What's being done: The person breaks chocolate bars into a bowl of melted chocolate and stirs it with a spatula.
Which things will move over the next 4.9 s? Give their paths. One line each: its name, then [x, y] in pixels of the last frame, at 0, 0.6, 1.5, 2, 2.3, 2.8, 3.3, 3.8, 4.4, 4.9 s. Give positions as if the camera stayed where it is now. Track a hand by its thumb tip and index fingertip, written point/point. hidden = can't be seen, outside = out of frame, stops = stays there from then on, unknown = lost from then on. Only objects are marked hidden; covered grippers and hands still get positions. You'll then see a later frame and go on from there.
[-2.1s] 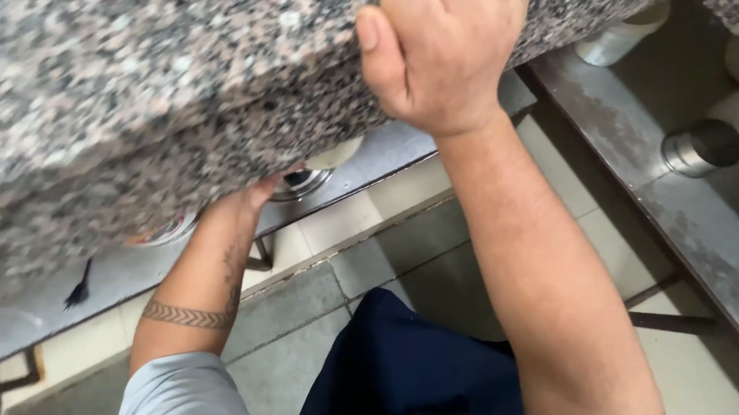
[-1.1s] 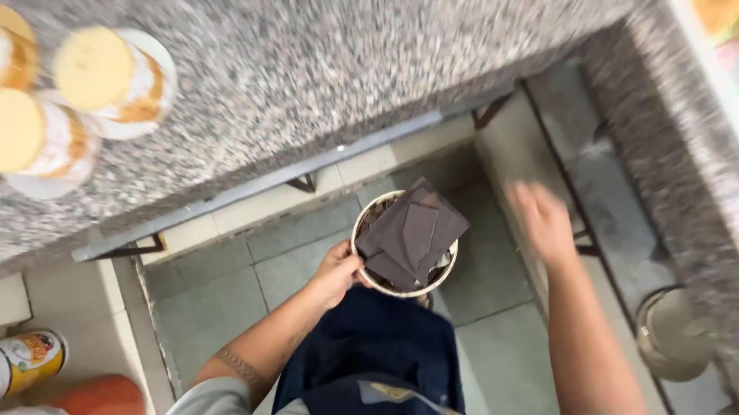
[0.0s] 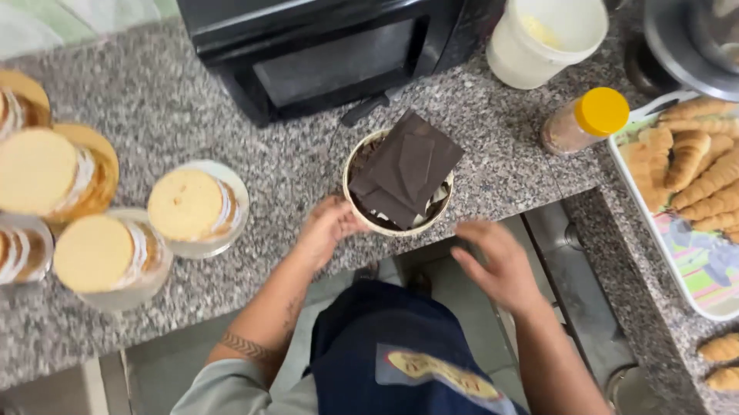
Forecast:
cream plastic tub of chocolate: [398, 184] [406, 169] [406, 169] [406, 169] [406, 169] [406, 169] [406, 169] hidden hidden hidden
small triangular dark chocolate piece: [413, 159] [418, 169] [562, 219] [598, 341] [603, 348] [570, 354] outside outside outside outside
large dark chocolate slab: [409, 164] [419, 151] [419, 151] [419, 151] [419, 151] [419, 151] [419, 151] hidden hidden hidden
left hand: [347, 204]/[354, 205] [280, 260]/[289, 254] [393, 163]/[394, 138] [432, 125]/[442, 117] [446, 95]/[449, 95] outside [423, 92]/[432, 96] outside outside outside
right hand: [456, 255]/[460, 231] [449, 192]/[418, 162] [570, 228]/[573, 220] [600, 353]/[594, 349] [604, 360]/[597, 358] [573, 365]/[572, 360] outside outside outside outside

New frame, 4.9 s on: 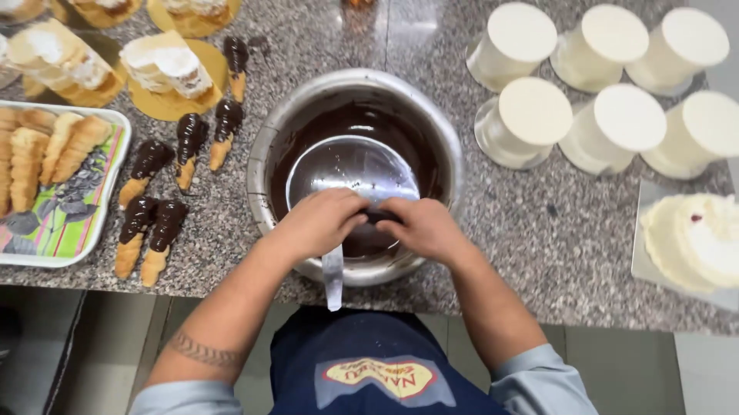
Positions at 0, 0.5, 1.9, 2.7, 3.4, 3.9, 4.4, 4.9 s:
small triangular dark chocolate piece: [376, 213] [378, 201] [389, 185] [388, 182] [389, 189] [390, 190] [386, 190] [392, 187]
left hand: [364, 221]/[367, 207] [364, 198]/[362, 198] [375, 178]/[385, 169] [383, 183]/[385, 173] [378, 190]/[389, 172] [386, 198]/[388, 175] [386, 193]/[383, 182] [368, 183]/[366, 176]
right hand: [379, 226]/[380, 208] [384, 213]/[391, 207] [391, 188]/[390, 168] [390, 186]/[389, 176] [389, 208]/[392, 184] [391, 204]/[391, 187] [387, 202]/[392, 191] [389, 199]/[395, 179]

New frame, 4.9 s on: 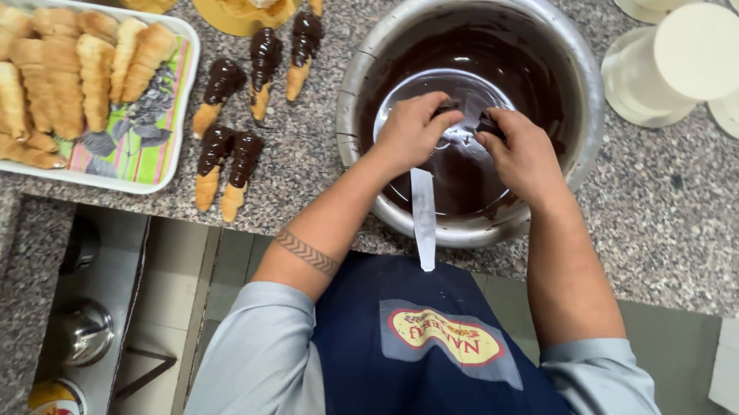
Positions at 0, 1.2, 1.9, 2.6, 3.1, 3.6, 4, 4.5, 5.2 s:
left hand: [458, 116]/[453, 107] [474, 113]/[467, 113] [474, 120]/[468, 128] [464, 133]/[466, 127] [465, 129]/[460, 131] [472, 134]/[463, 130] [476, 125]/[461, 144] [478, 87]/[476, 113] [480, 119]/[456, 128]
right hand: [479, 137]/[489, 112] [471, 127]/[478, 125] [483, 123]/[486, 111] [477, 133]/[479, 101] [472, 129]/[472, 117] [479, 140]/[477, 136] [474, 148]/[464, 151] [489, 131]/[478, 135] [470, 131]/[471, 123]

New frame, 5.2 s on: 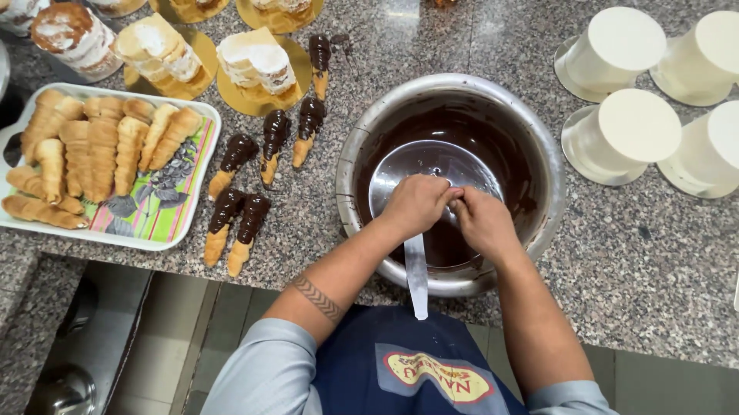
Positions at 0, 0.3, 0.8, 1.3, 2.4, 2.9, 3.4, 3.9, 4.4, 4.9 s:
small triangular dark chocolate piece: [456, 192] [452, 190] [446, 187] [455, 178] [452, 191] [449, 200] stops
left hand: [460, 190]/[441, 198] [456, 186]/[443, 194] [440, 169]/[444, 168] [449, 185]/[458, 165] [442, 197]/[448, 175] [435, 207]/[446, 191] [431, 228]/[428, 217] [445, 218]/[430, 215] [447, 208]/[432, 208] [424, 179]/[432, 194]
right hand: [453, 200]/[454, 195] [455, 195]/[454, 189] [452, 197]/[453, 180] [457, 187]/[459, 161] [451, 203]/[454, 188] [451, 211]/[458, 206] [446, 232]/[455, 223] [449, 222]/[466, 223] [447, 215]/[456, 205] [453, 216]/[457, 202]

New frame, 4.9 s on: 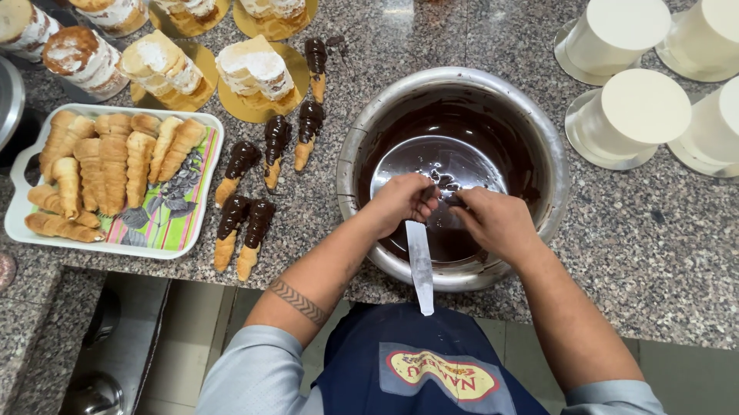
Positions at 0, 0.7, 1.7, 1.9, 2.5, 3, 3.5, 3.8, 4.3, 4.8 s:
left hand: [425, 179]/[435, 193] [444, 212]/[443, 207] [448, 205]/[444, 208] [453, 199]/[453, 205] [430, 167]/[437, 161] [449, 174]/[460, 165] [444, 194]/[446, 176] [411, 205]/[414, 188] [287, 270]/[300, 256] outside
right hand: [456, 212]/[458, 198] [452, 215]/[455, 211] [447, 187]/[450, 202] [449, 180]/[452, 197] [450, 192]/[455, 167] [457, 181]/[466, 166] [471, 192]/[477, 184] [504, 205]/[502, 198] [474, 233]/[485, 214] outside

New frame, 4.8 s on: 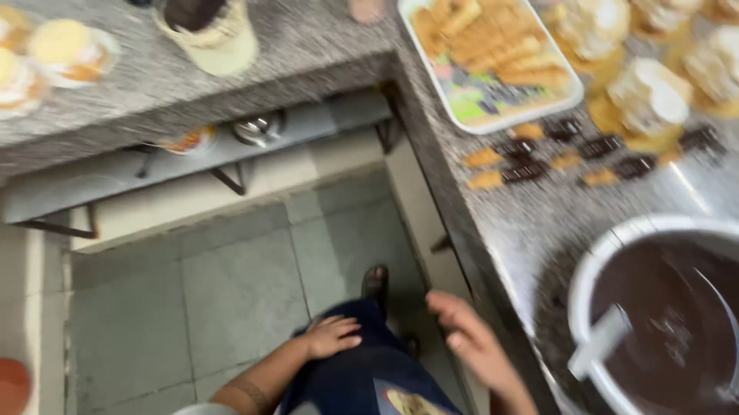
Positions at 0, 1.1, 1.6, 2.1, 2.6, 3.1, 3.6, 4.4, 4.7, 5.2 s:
large dark chocolate slab: [194, 9] [194, 9] [194, 9] outside outside [463, 134] [612, 237] [678, 242] [660, 251] [668, 256]
left hand: [362, 340]/[363, 329] [186, 135]/[185, 130] outside outside outside [427, 118]/[469, 50] [631, 207]/[636, 210] [694, 230]/[713, 219] [683, 249]/[700, 230] [689, 247]/[690, 230]
right hand: [452, 341]/[436, 307] outside outside outside outside [446, 132]/[464, 120] [612, 246]/[669, 249] [728, 280]/outside [702, 263]/[720, 250] [703, 261]/[719, 262]

